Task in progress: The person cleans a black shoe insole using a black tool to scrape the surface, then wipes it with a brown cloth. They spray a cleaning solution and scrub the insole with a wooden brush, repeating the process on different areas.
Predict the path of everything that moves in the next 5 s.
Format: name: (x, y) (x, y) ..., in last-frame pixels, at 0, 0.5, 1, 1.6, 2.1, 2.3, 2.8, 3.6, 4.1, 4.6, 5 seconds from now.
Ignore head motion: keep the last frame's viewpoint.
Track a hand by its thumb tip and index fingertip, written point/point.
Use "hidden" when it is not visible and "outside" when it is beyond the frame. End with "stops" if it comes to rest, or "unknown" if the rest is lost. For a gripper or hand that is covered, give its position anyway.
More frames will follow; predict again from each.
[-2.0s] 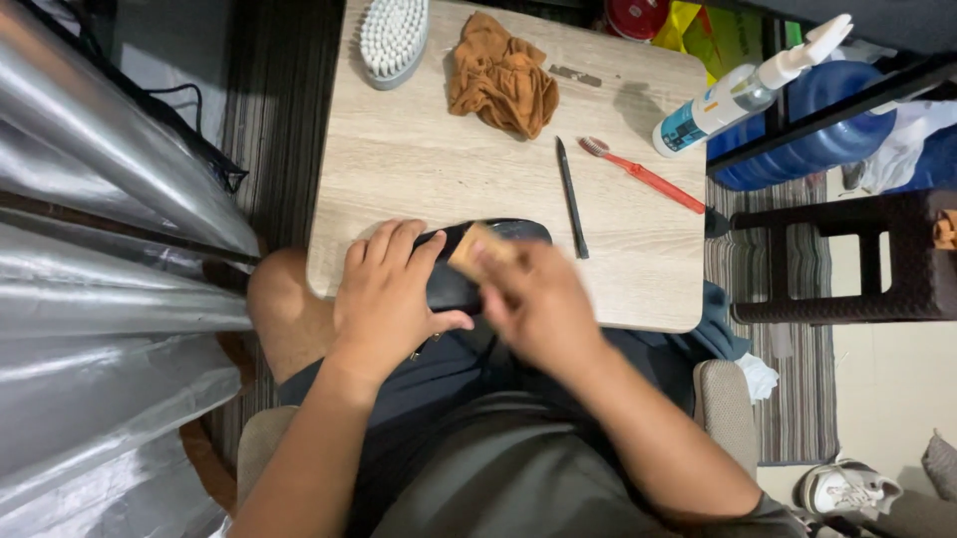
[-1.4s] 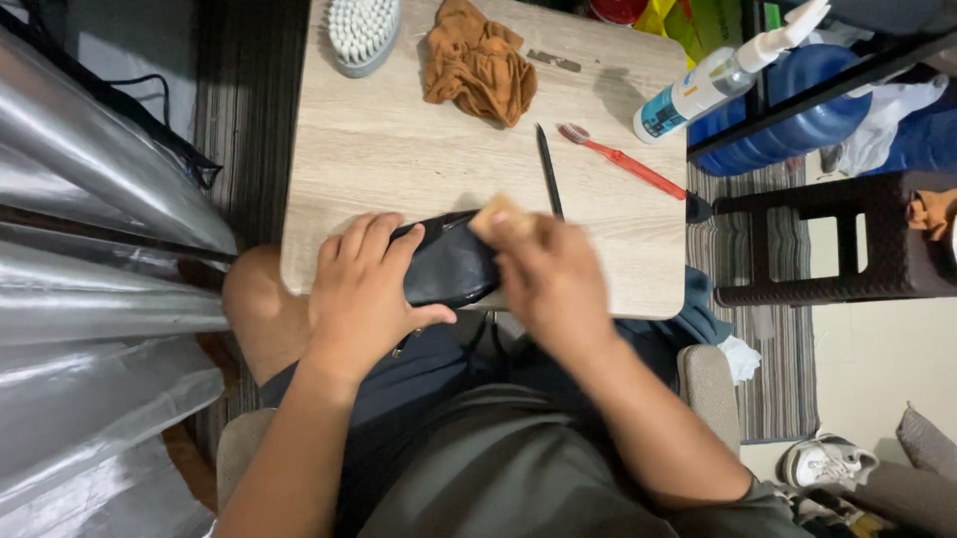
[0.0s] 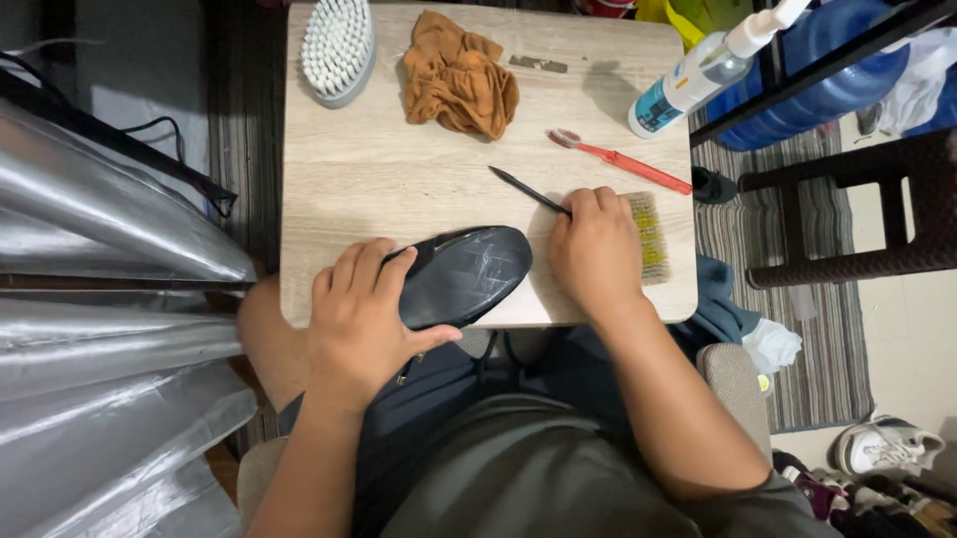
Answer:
black flat shoe with buckle: (426, 287) (425, 289) (422, 297) (426, 300) (426, 291) (427, 292) (428, 295) (405, 290) (389, 294) (377, 280) (383, 279)
thin black pointed tool: (547, 202) (594, 208) (629, 268) (603, 244) (602, 243) (576, 248) (559, 246) (517, 226) (510, 219) stops
brown cloth: (459, 78) (459, 78) (459, 78) (459, 78) (459, 78) (459, 78) (459, 78) (459, 78) (437, 68) (443, 127) (380, 225)
left hand: (451, 335)/(409, 252) (447, 341)/(417, 250) (452, 350)/(416, 259) (455, 323)/(435, 268) (450, 322)/(425, 264) (451, 320)/(425, 263) (449, 322)/(428, 266) (423, 326)/(396, 257) (392, 317)/(387, 265) (377, 310)/(371, 250) (384, 314)/(371, 273)
right hand: (563, 220)/(571, 212) (622, 236)/(610, 212) (634, 298)/(620, 275) (623, 223)/(611, 219) (565, 239)/(555, 234) (536, 248)/(528, 242) (516, 242)/(511, 242) (544, 219)/(518, 186) (449, 111)/(440, 94) (464, 158)/(444, 142) (378, 243)/(386, 236)

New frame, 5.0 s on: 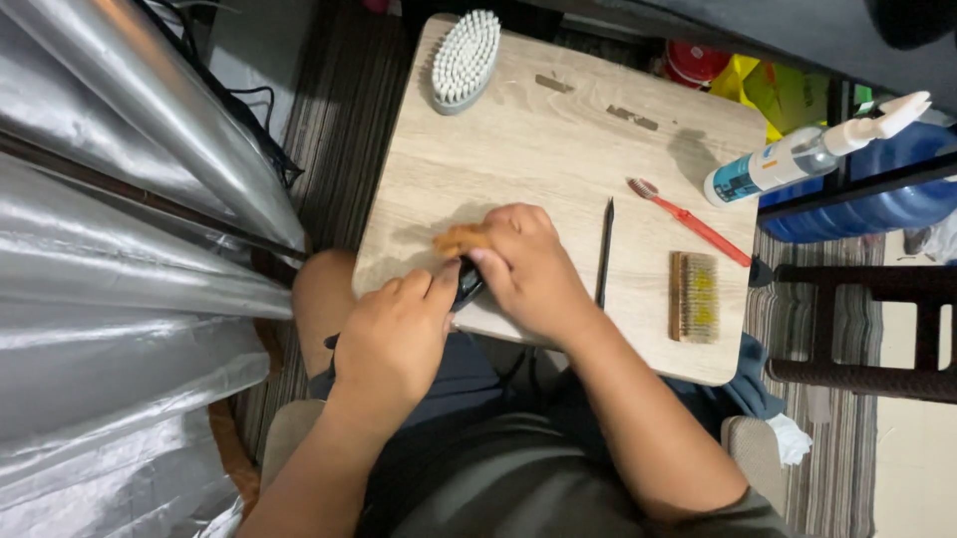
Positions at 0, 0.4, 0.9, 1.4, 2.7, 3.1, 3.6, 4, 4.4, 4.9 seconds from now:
black flat shoe with buckle: (456, 288) (454, 288) (453, 287) (455, 292) (455, 292) (458, 280) (462, 276) (469, 296) (475, 301) (491, 321)
brown cloth: (467, 239) (500, 204) (494, 217) (490, 240) (486, 240) (498, 231) (505, 225) (567, 257) (560, 346) (577, 367)
left hand: (450, 321)/(447, 281) (448, 317)/(450, 262) (448, 315)/(440, 253) (454, 314)/(446, 262) (457, 315)/(450, 254) (455, 313)/(444, 253) (455, 313)/(453, 253) (478, 328)/(459, 262) (517, 327)/(475, 272) (485, 375)/(486, 298)
right hand: (468, 256)/(472, 250) (515, 193)/(503, 205) (505, 242)/(494, 211) (505, 256)/(498, 232) (489, 270)/(486, 256) (501, 233)/(495, 230) (508, 195)/(501, 193) (583, 231)/(583, 189) (570, 321)/(555, 302) (592, 329)/(569, 308)

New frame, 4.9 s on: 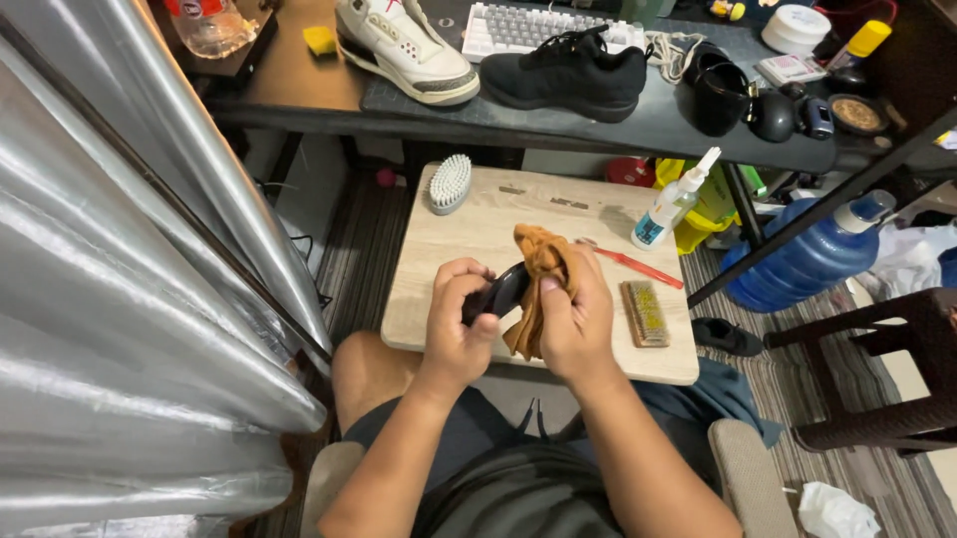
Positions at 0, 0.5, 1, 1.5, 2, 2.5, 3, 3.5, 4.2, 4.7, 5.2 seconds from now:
black flat shoe with buckle: (495, 296) (484, 299) (476, 296) (480, 297) hidden hidden hidden (484, 326) (438, 339) (437, 312) (461, 298)
brown cloth: (540, 281) (520, 300) (518, 301) (522, 293) (499, 287) (487, 292) (485, 334) (522, 298) (523, 289) (572, 302) (606, 298)
left hand: (495, 319)/(491, 292) (444, 306)/(488, 271) (445, 303)/(482, 269) (450, 305)/(489, 273) (464, 314)/(497, 289) (447, 259)/(485, 258) (486, 286)/(489, 283) (468, 287)/(492, 259) (373, 307)/(438, 268) (327, 270)/(394, 243) (358, 252)/(415, 242)
right hand: (549, 274)/(536, 270) (530, 279)/(517, 283) (527, 277)/(513, 283) (523, 277)/(515, 276) (483, 313)/(491, 299) (487, 322)/(481, 300) (480, 354)/(474, 343) (527, 286)/(521, 284) (531, 274)/(524, 258) (602, 250)/(542, 241) (649, 252)/(598, 233)

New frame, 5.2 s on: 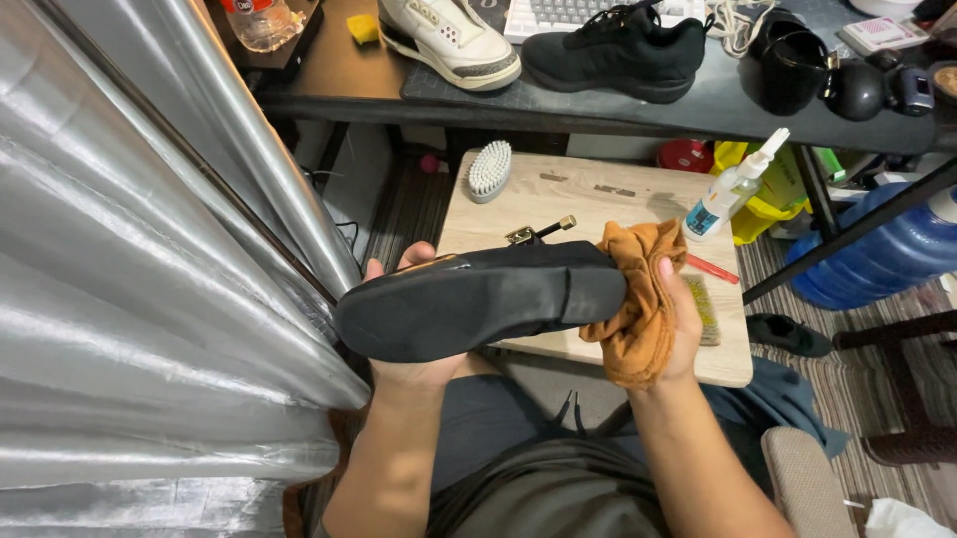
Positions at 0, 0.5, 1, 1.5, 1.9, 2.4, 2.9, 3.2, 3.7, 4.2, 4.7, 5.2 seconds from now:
black flat shoe with buckle: (478, 302) (487, 297) (574, 304) (513, 341) (520, 333) (508, 321) (474, 322) (455, 319) (460, 300) (454, 291) (476, 259) (488, 259)
thin black pointed tool: (592, 270) (592, 270) (592, 270) (592, 270) (592, 270) (592, 270) (592, 270) (592, 270) (592, 259) (448, 246) (499, 237) (375, 261)
brown cloth: (640, 299) (633, 280) (463, 282) (617, 225) (612, 263) (614, 274) (573, 246) (525, 228) stops
left hand: (371, 257)/(427, 247) (374, 269)/(438, 257) (441, 270)/(488, 271) (435, 306)/(467, 308) (434, 296)/(465, 296) (436, 258)/(484, 257) (444, 247)/(487, 253) (427, 239)/(472, 236) (388, 277)/(431, 264) (405, 309)/(436, 262) (393, 284)/(453, 221) (372, 294)/(451, 218)
right hand: (685, 253)/(629, 231) (641, 281)/(654, 249) (466, 307)/(441, 282) (638, 206)/(616, 193) (629, 239)/(624, 220) (633, 256)/(636, 257) (581, 240)/(570, 213) (605, 249)/(615, 236) (621, 294)/(631, 285) (582, 295)/(572, 243) (631, 297)/(617, 263) (523, 306)/(530, 300)

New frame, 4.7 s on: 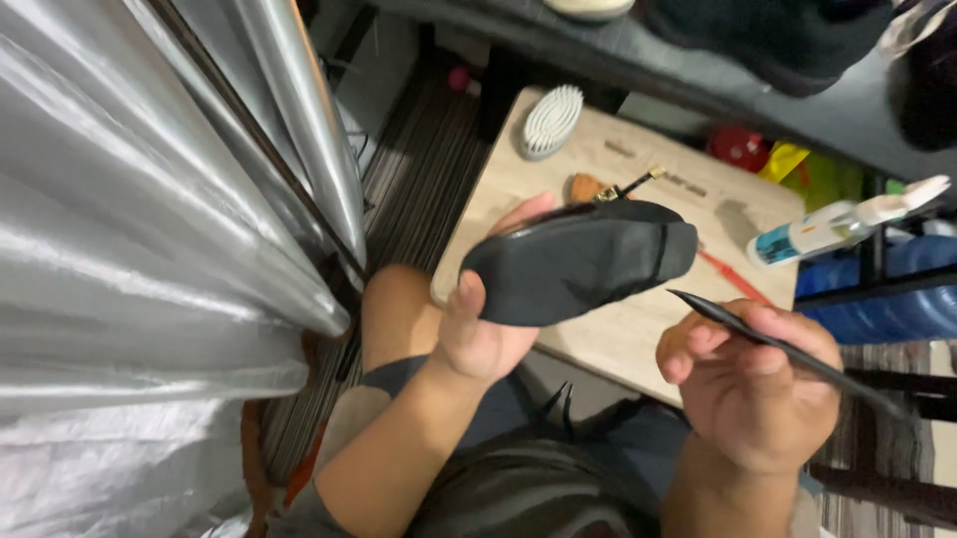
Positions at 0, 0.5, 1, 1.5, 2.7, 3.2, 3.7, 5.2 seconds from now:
black flat shoe with buckle: (577, 263) (616, 284) (620, 287) (622, 288) (625, 289) (629, 292) (636, 300) (627, 298)
thin black pointed tool: (785, 351) hidden hidden hidden outside outside outside outside
left hand: (468, 274)/(550, 200) (451, 295)/(568, 207) (456, 289)/(569, 212) (463, 283)/(572, 211) (466, 272)/(575, 218) (474, 272)/(583, 216) (498, 287)/(606, 229) (519, 281)/(613, 239)
right hand: (765, 364)/(760, 318) (643, 355)/(653, 347) (639, 348)/(650, 353) (621, 362)/(626, 364) (604, 371)/(604, 367) (658, 344)/(664, 344) (645, 350)/(649, 342) (623, 353)/(621, 350)

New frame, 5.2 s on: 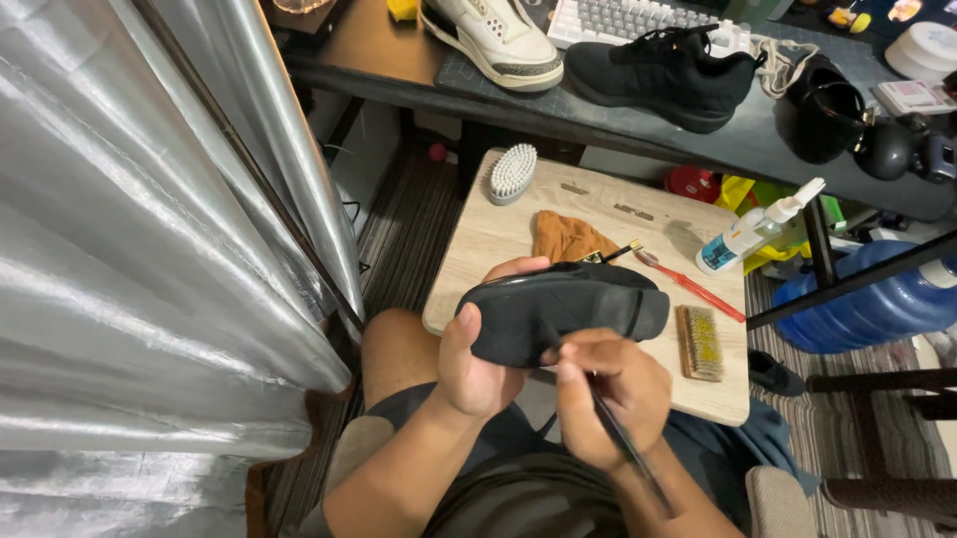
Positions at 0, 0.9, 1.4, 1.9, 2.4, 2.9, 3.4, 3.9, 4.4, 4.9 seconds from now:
black flat shoe with buckle: (561, 312) (560, 310) (558, 300) (550, 292) (508, 278) (528, 270) (546, 286) (550, 316) (541, 318) (544, 322)
thin black pointed tool: (610, 421) (603, 381) (525, 445) (630, 431) (639, 359) (631, 357) (617, 372) (635, 341) (639, 281) (589, 198)
left hand: (469, 306)/(546, 267) (462, 280)/(546, 246) (463, 276)/(536, 253) (483, 268)/(531, 240) (506, 242)/(475, 217) (502, 240)/(487, 217) (458, 239)/(514, 219) (501, 316)/(458, 264) (531, 348)/(507, 277) (536, 356)/(518, 285)
right hand: (568, 361)/(567, 360) (593, 330)/(578, 297) (501, 431)/(469, 403) (592, 395)/(564, 364) (627, 325)/(619, 317) (608, 330)/(608, 318) (566, 365)/(602, 302) (597, 353)/(620, 295) (646, 253)/(646, 242) (604, 216)/(589, 196)

